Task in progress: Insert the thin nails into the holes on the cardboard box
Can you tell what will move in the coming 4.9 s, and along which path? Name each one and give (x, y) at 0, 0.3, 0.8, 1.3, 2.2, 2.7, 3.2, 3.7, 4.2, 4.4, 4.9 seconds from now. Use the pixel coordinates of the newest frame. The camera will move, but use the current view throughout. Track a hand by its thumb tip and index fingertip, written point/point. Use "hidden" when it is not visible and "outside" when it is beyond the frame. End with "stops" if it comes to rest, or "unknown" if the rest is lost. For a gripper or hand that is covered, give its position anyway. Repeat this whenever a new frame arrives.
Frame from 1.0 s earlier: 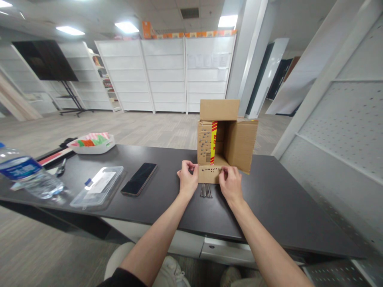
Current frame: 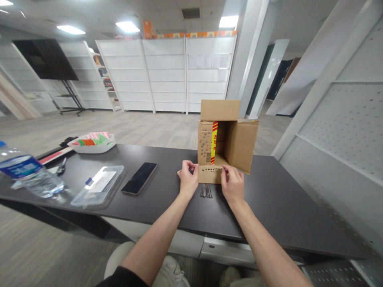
thin dark nail: (224, 169) (223, 171) (219, 177) (217, 185) (211, 191) stops
right hand: (224, 171)/(221, 167) (223, 172)/(220, 169) (220, 179)/(219, 179) (220, 188)/(217, 187) (215, 193)/(212, 193) (214, 195)/(212, 195) (214, 195)/(212, 196) (215, 196)/(212, 197) stops

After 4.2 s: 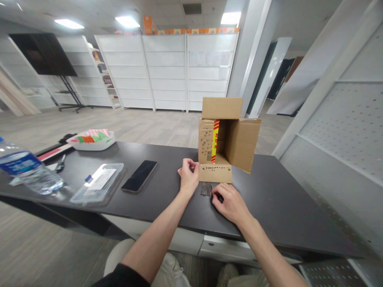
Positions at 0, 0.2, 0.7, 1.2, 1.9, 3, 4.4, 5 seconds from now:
right hand: (217, 196)/(214, 196) (217, 196)/(215, 197) (217, 197)/(214, 197) (216, 196)/(213, 196) (214, 196)/(212, 196) (211, 199)/(207, 198) (209, 202)/(202, 198) (208, 202)/(201, 198)

